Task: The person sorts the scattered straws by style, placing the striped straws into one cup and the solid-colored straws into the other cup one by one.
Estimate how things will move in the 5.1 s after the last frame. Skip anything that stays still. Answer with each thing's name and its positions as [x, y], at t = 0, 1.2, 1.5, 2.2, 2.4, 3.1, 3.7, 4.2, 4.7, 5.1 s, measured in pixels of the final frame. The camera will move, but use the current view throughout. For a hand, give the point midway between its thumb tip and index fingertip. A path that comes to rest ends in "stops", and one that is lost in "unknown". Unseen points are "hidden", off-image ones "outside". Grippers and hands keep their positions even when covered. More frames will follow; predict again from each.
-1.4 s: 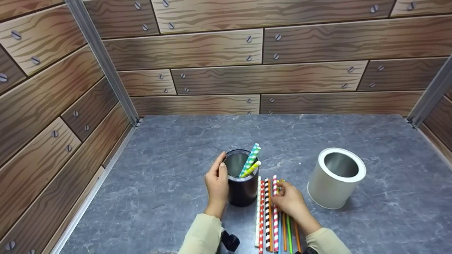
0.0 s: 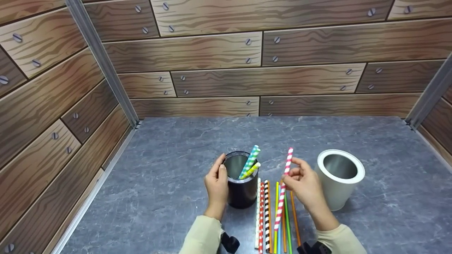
pink and white striped straw: [283, 189] [295, 159] [291, 160] [268, 166] [264, 166] [252, 172] [241, 176] stops
right hand: [291, 169] [311, 155] [306, 159] [278, 165] [273, 167] [264, 172] [268, 175] [274, 180] [272, 190] [272, 194]

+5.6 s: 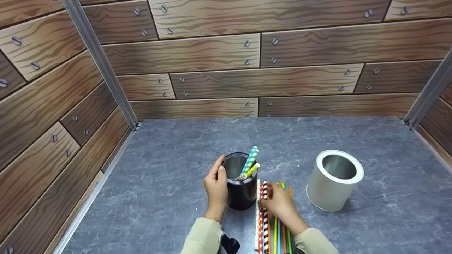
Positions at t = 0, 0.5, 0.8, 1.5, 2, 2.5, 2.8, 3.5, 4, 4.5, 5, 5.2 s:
black and white striped straw: [266, 217] [264, 216] [265, 217] [268, 213] [271, 206] [273, 198] [275, 190] [285, 172] [292, 166] [282, 170] [268, 172] [260, 174]
right hand: [270, 193] [268, 192] [269, 191] [272, 189] [276, 182] [279, 176] [286, 168] [301, 159] [311, 162] [299, 170] [282, 174] [277, 176]

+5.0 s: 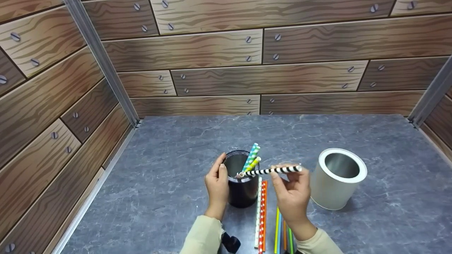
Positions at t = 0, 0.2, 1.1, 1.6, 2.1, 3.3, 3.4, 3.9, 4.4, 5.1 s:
black and white striped straw: [270, 171] [262, 173] [248, 174] stops
right hand: [284, 173] [278, 175] [258, 177] [256, 179] [266, 178] [268, 193] [267, 194] [265, 194] [268, 193] [272, 193]

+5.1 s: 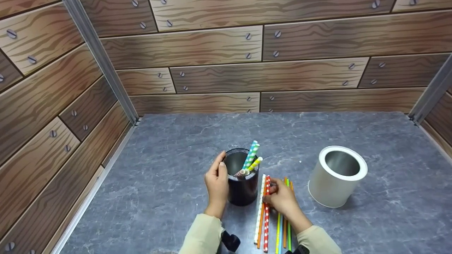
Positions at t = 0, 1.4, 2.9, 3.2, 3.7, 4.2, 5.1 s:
red straw with white dots: [267, 213] [274, 196] [290, 172] [289, 173] [280, 173] [262, 174] [251, 173]
right hand: [272, 191] [282, 173] [304, 168] [304, 172] [293, 174] [275, 176] [259, 176]

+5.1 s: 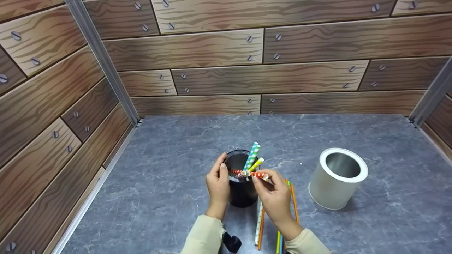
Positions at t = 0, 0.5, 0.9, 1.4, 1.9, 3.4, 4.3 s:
red straw with white dots: [251, 174] [240, 170] stops
right hand: [260, 178] [265, 182] [269, 182] [265, 187] [266, 189] [267, 190] [270, 195]

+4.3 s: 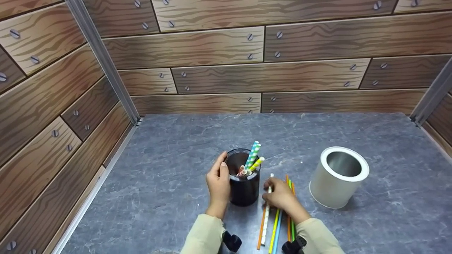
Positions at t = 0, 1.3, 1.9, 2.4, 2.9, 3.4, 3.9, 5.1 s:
white straw with pale pattern: [268, 210] [277, 201] [277, 186] [290, 174] [300, 165] [289, 165] [268, 167] [251, 171]
right hand: [271, 193] [282, 176] [291, 163] [311, 156] [322, 159] [310, 164] [282, 167] [263, 172]

